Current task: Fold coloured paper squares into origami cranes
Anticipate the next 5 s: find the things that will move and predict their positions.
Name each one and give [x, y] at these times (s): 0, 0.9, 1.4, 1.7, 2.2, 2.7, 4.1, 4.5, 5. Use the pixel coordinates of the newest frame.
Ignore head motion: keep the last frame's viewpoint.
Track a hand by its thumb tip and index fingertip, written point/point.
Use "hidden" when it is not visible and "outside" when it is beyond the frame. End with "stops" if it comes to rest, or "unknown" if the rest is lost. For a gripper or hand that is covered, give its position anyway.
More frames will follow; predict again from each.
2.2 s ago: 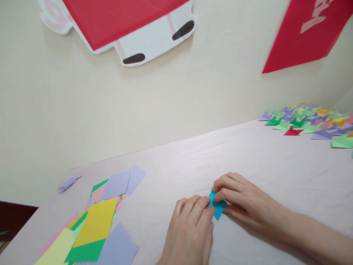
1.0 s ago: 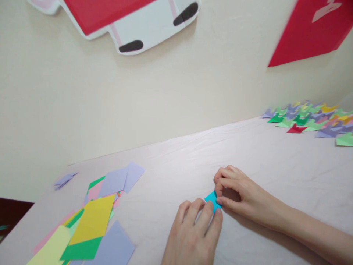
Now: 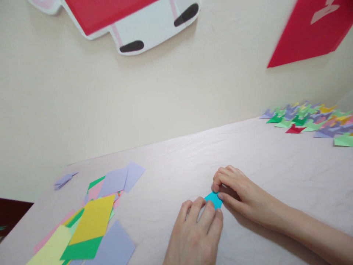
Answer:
blue origami paper: [213, 201] [214, 203] [212, 199] [216, 199] [212, 211] [210, 206] stops
left hand: [218, 221]/[222, 213] [215, 223]/[218, 219] [208, 222]/[221, 212] [215, 226]/[222, 205] [213, 222]/[214, 209] [207, 209]/[209, 216] [197, 208]/[206, 208] stops
right hand: [221, 192]/[218, 197] [225, 195]/[216, 198] [226, 183]/[220, 182] [223, 198]/[223, 204] [219, 204]/[218, 213] [218, 204]/[219, 213] [217, 198]/[214, 207] [219, 207]/[214, 207] [223, 201]/[214, 207]

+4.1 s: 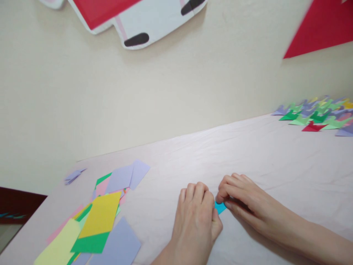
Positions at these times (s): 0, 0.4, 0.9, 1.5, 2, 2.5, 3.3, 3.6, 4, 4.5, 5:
blue origami paper: [220, 208] [220, 207] [219, 207] [217, 209] [215, 210] [215, 203] [210, 200] [209, 197] [209, 199] [214, 202] [211, 195]
left hand: [204, 208]/[214, 208] [205, 208]/[214, 208] [204, 209]/[214, 208] [212, 210]/[218, 207] [201, 220]/[215, 209] [205, 203]/[210, 209] [207, 188]/[204, 197] [207, 189]/[207, 193] [207, 200]/[207, 196] [211, 196]/[208, 201] [205, 191]/[203, 195]
right hand: [225, 199]/[222, 208] [227, 208]/[222, 208] [232, 202]/[222, 207] [227, 206]/[222, 209] [234, 203]/[222, 207] [221, 204]/[221, 206] [209, 192]/[212, 199] [210, 192]/[212, 198] [214, 192]/[216, 196] [213, 192]/[219, 199] [216, 191]/[220, 198]

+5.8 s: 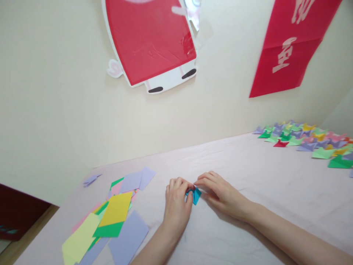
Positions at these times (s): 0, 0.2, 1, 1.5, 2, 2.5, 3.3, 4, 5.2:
blue origami paper: [196, 195] [197, 197] [201, 202] [200, 201] [205, 200] [205, 199] [201, 198] [203, 199] [201, 192]
left hand: [189, 192]/[196, 191] [190, 194]/[199, 194] [197, 205]/[206, 200] [198, 206]/[205, 200] [201, 196]/[204, 199] [201, 194]/[203, 197] [199, 186]/[202, 189] [201, 191]/[203, 191] [200, 184]/[199, 182]
right hand: [206, 194]/[193, 190] [207, 195]/[200, 197] [211, 202]/[208, 208] [205, 196]/[207, 203] [209, 192]/[206, 197] [206, 191]/[207, 195] [203, 190]/[204, 191] [202, 190]/[205, 193] [202, 184]/[207, 188]

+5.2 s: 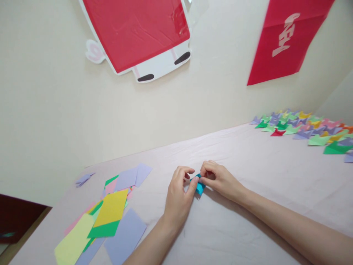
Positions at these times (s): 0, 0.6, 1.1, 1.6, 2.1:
left hand: [197, 178]/[197, 176] [204, 184]/[205, 178] [207, 182]/[206, 180] [204, 177]/[204, 182] [201, 176]/[202, 184]
right hand: [200, 178]/[204, 181] [201, 179]/[195, 180] [199, 178]/[199, 182] [201, 175]/[200, 175] [197, 173]/[203, 178]

